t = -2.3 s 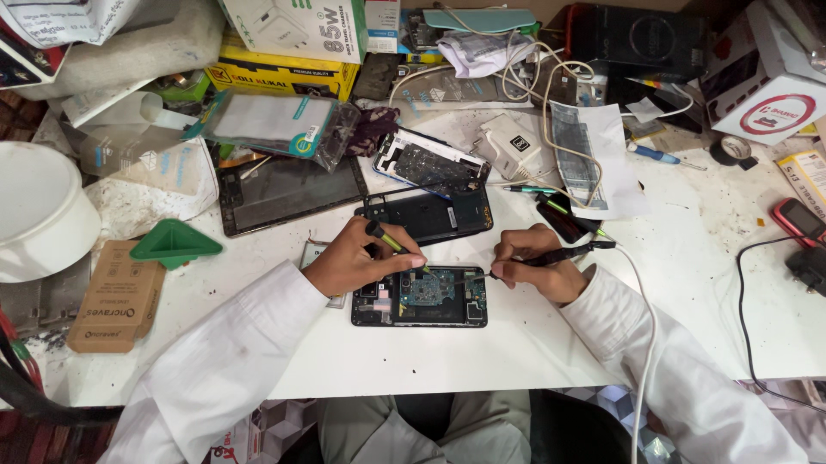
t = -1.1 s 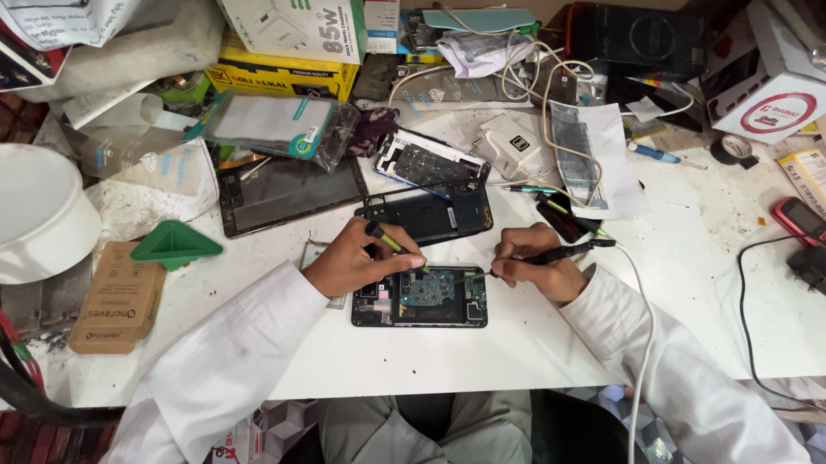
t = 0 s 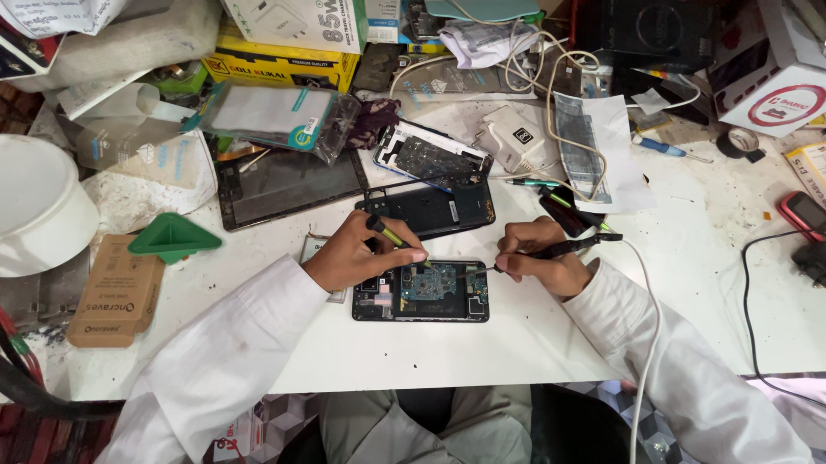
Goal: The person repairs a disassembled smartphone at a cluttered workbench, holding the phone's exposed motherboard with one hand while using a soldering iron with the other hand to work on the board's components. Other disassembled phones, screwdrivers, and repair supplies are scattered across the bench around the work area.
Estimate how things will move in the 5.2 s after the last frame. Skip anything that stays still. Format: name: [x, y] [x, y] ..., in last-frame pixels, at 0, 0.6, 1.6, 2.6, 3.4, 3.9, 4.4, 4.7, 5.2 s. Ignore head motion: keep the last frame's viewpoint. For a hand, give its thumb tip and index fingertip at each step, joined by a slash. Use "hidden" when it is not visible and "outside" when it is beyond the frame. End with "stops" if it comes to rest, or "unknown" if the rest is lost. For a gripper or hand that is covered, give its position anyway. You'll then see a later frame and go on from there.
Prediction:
black soldering iron: [547, 253] [547, 252] [544, 254] [544, 253] [546, 252] [545, 255] [540, 246] [531, 237] [532, 243]
right hand: [505, 261]/[519, 268] [505, 258]/[516, 266] [500, 260]/[508, 266] [501, 263]/[511, 268] [505, 261]/[513, 267] [504, 264]/[509, 267] [495, 263]/[504, 263] [491, 257]/[495, 256] [492, 255]/[502, 263]

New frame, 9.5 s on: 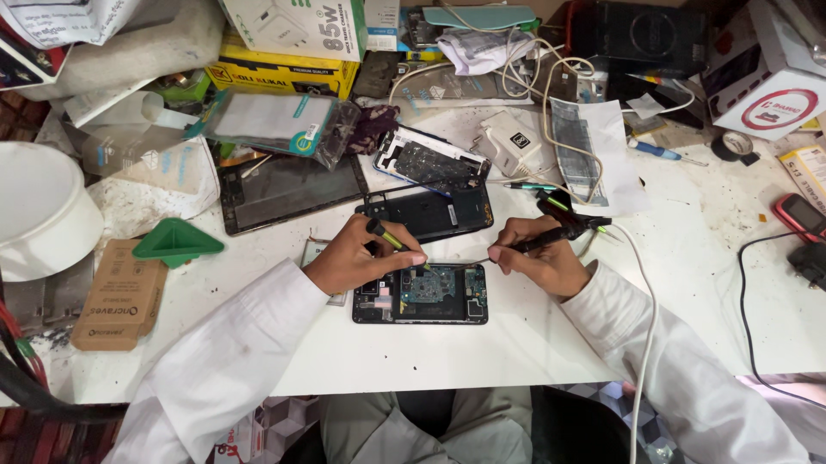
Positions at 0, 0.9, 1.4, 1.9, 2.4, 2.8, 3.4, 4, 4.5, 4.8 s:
right hand: [494, 252]/[504, 261] [492, 253]/[502, 262] [490, 254]/[501, 263] [492, 254]/[507, 266] [493, 256]/[510, 266] [497, 253]/[511, 263] [499, 257]/[518, 268] [499, 259]/[516, 270] [498, 263]/[514, 274] [498, 265]/[513, 275]

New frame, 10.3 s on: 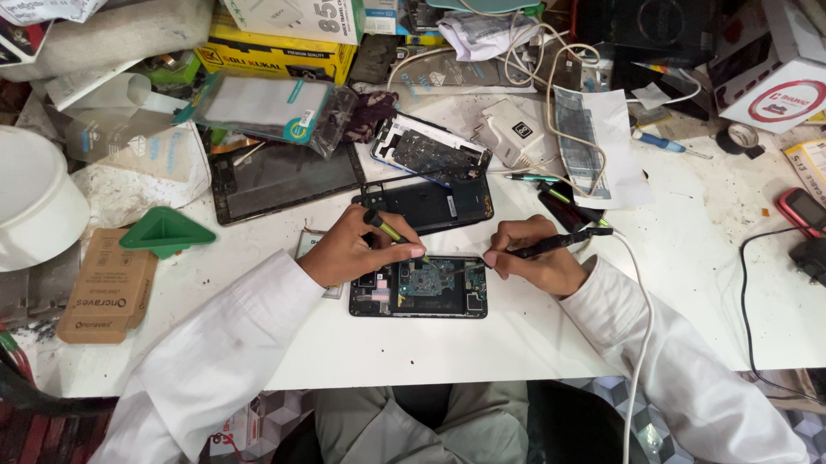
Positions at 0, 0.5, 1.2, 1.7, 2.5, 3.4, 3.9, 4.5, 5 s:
black soldering iron: [534, 249] [538, 247] [545, 247] [546, 246] [545, 245] [543, 238] [543, 231] stops
right hand: [490, 259]/[506, 267] [493, 255]/[509, 264] [500, 256]/[515, 265] [500, 252]/[515, 262] [501, 251]/[514, 262] [499, 247]/[513, 258] [500, 241]/[514, 250] [499, 240]/[513, 248] [503, 241]/[521, 249]

